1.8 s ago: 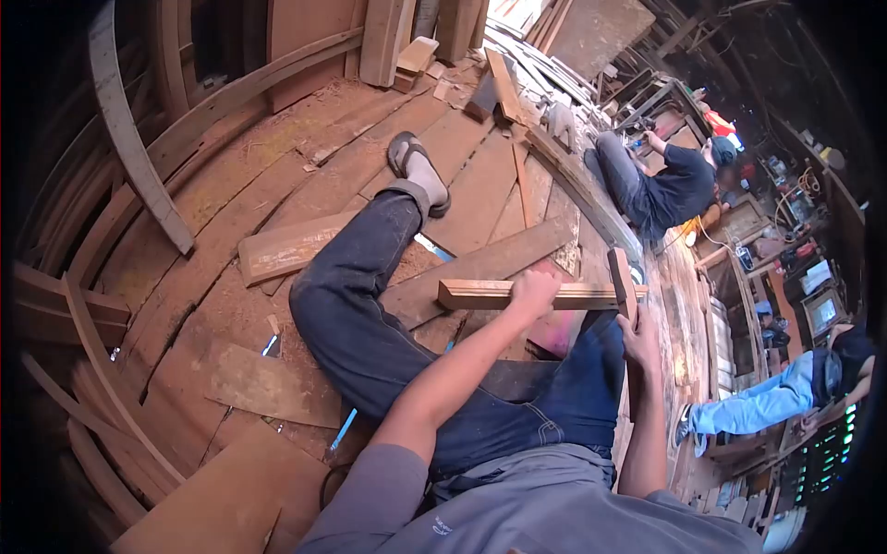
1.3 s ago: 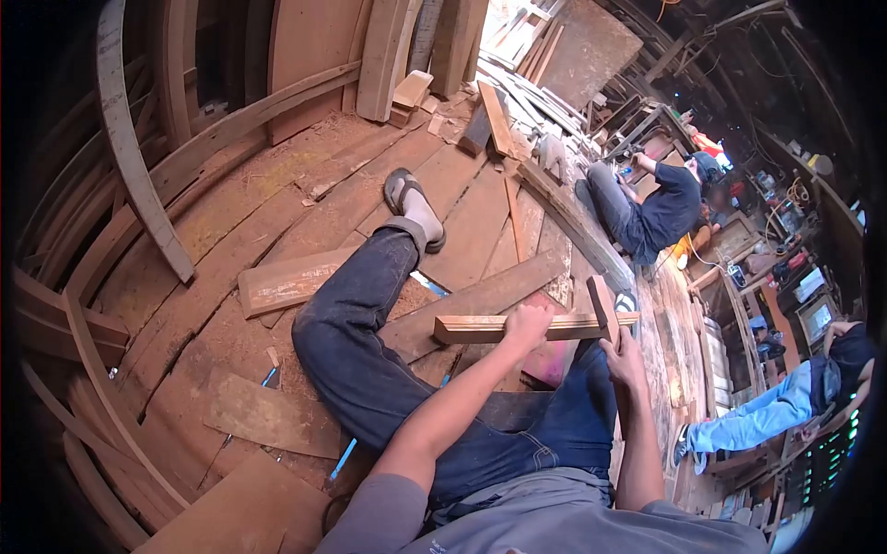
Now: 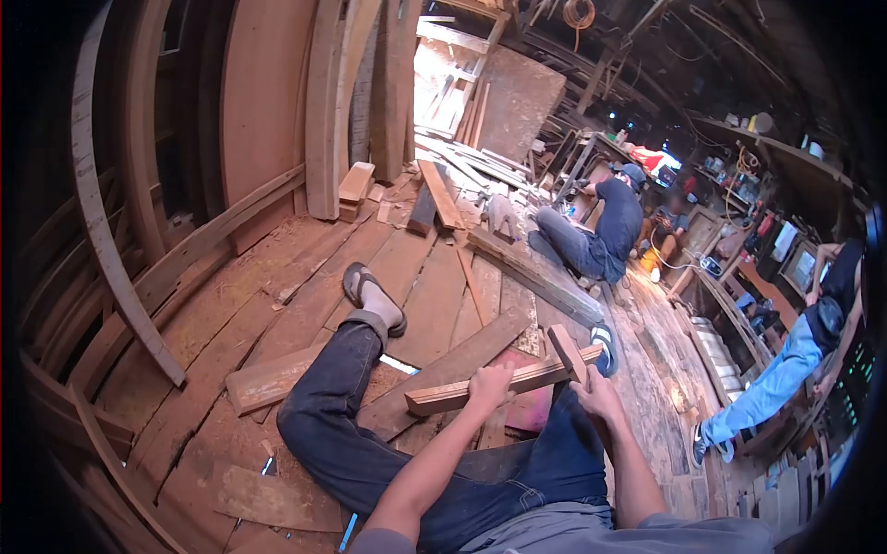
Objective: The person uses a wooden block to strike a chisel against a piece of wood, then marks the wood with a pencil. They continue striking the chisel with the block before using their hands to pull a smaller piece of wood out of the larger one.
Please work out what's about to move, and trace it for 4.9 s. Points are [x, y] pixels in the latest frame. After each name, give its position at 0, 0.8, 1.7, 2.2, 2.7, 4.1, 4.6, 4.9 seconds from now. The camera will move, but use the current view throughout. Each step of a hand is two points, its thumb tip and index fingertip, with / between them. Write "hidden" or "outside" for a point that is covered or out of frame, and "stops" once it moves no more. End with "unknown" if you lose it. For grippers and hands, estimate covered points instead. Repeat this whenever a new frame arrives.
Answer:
flat wooden sanding block: [571, 359] [569, 357] [576, 362] [596, 372] [570, 385] [608, 361] [593, 373] [593, 374]
right hand: [572, 385]/[587, 377] [569, 383]/[584, 377] [577, 388]/[591, 382] [591, 398]/[597, 369] [577, 409]/[578, 383] [604, 379]/[607, 354] [593, 399]/[595, 368] [592, 398]/[597, 366]

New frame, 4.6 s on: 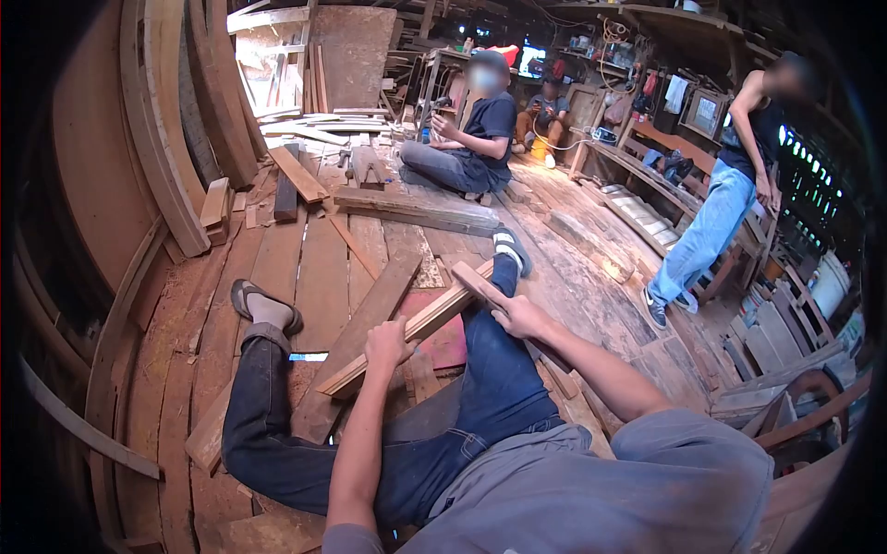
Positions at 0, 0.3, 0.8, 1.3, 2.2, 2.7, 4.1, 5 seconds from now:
flat wooden sanding block: [485, 289] [484, 290] [482, 290] [490, 294] [468, 297] [474, 283] [489, 278] [443, 317]
right hand: [497, 315]/[484, 283] [495, 315]/[485, 281] [493, 316]/[486, 280] [506, 323]/[511, 290] [479, 317]/[495, 307] [474, 299]/[492, 296] [490, 297]/[507, 291] [457, 339]/[474, 328]

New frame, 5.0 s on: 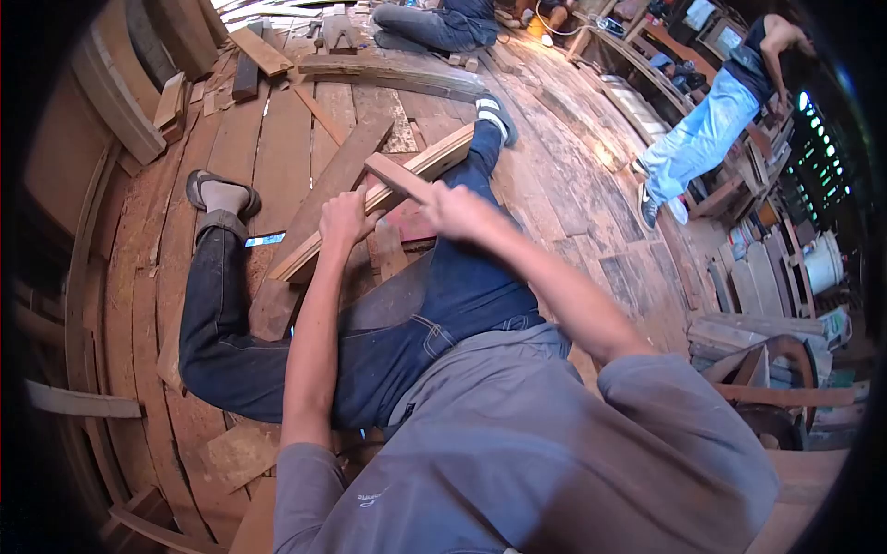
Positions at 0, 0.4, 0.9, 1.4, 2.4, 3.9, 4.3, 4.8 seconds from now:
flat wooden sanding block: [407, 183] [431, 166] [478, 130] [454, 154] [476, 134] [444, 157] [466, 155] [468, 158]
right hand: [424, 208]/[444, 197] [444, 190]/[463, 179] [475, 153]/[492, 150] [458, 176]/[473, 167] [475, 162]/[490, 154] [452, 184]/[473, 173] [472, 184]/[492, 175] [472, 191]/[493, 174]

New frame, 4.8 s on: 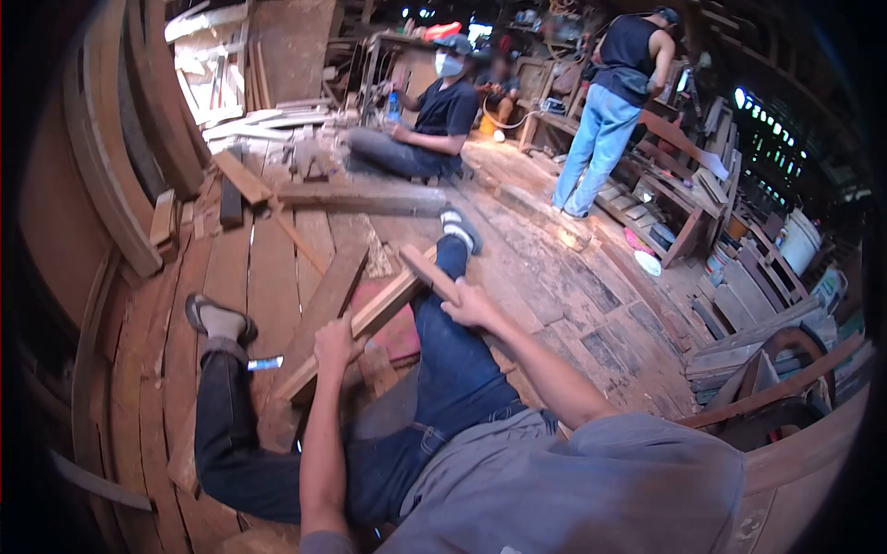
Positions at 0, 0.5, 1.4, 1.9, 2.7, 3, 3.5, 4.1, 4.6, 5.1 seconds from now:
flat wooden sanding block: [435, 278] [447, 237] [439, 274] [444, 277] [445, 280] [446, 280] [447, 283] [449, 285] [464, 276] [558, 251]
right hand: [443, 307]/[460, 288] [457, 272]/[462, 244] [450, 303]/[466, 288] [458, 302]/[472, 305] [458, 305]/[472, 308] [458, 308]/[471, 308] [464, 318]/[477, 306] [465, 319]/[477, 308] [476, 309]/[485, 297] [553, 242]/[550, 248]

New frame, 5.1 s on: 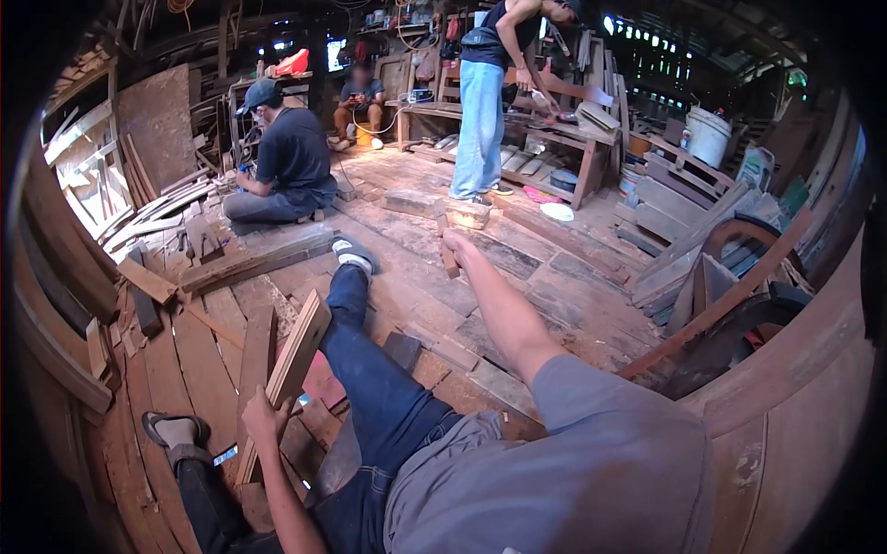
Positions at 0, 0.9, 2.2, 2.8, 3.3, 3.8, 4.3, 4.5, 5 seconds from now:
flat wooden sanding block: [448, 242] [434, 243] [429, 254] [426, 241] [409, 241] [408, 247] [406, 251] [408, 263] [404, 305]
right hand: [440, 235]/[439, 241] [424, 234]/[424, 241] [417, 246]/[420, 253] [413, 231]/[414, 235] [395, 233]/[396, 232] [390, 236]/[396, 237] [389, 243]/[395, 243] [393, 251]/[397, 253] [388, 300]/[392, 306]

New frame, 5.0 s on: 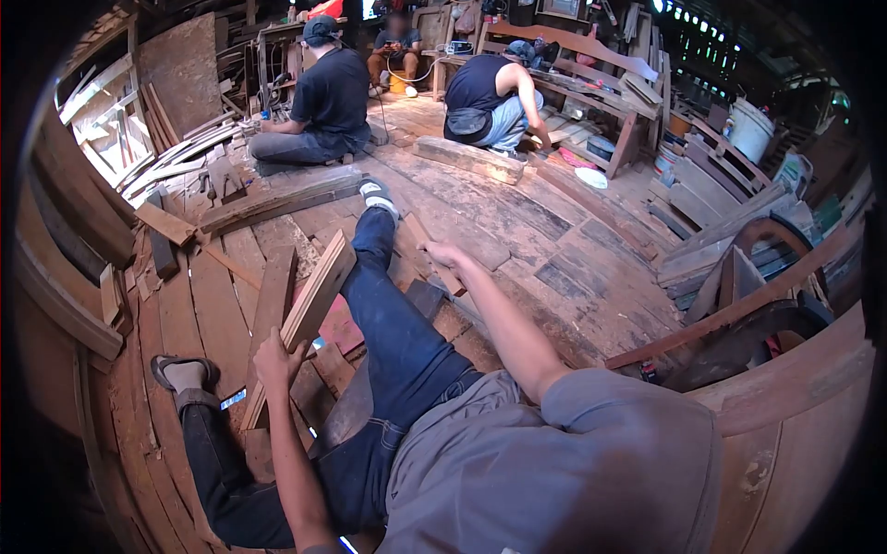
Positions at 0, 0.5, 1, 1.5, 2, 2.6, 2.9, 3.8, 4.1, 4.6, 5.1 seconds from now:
flat wooden sanding block: [432, 252] [365, 236] [339, 265] [333, 280] [349, 267] [324, 299] [344, 263] [320, 290] [343, 248] [349, 244] [336, 273]
right hand: [416, 246]/[419, 252] [378, 269]/[383, 265] [359, 293]/[374, 280] [361, 305]/[361, 274] [381, 297]/[363, 271] [356, 328]/[360, 318] [364, 303]/[373, 295] [352, 321]/[341, 302] [368, 283]/[351, 257] [366, 282]/[372, 272] [360, 308]/[344, 281]

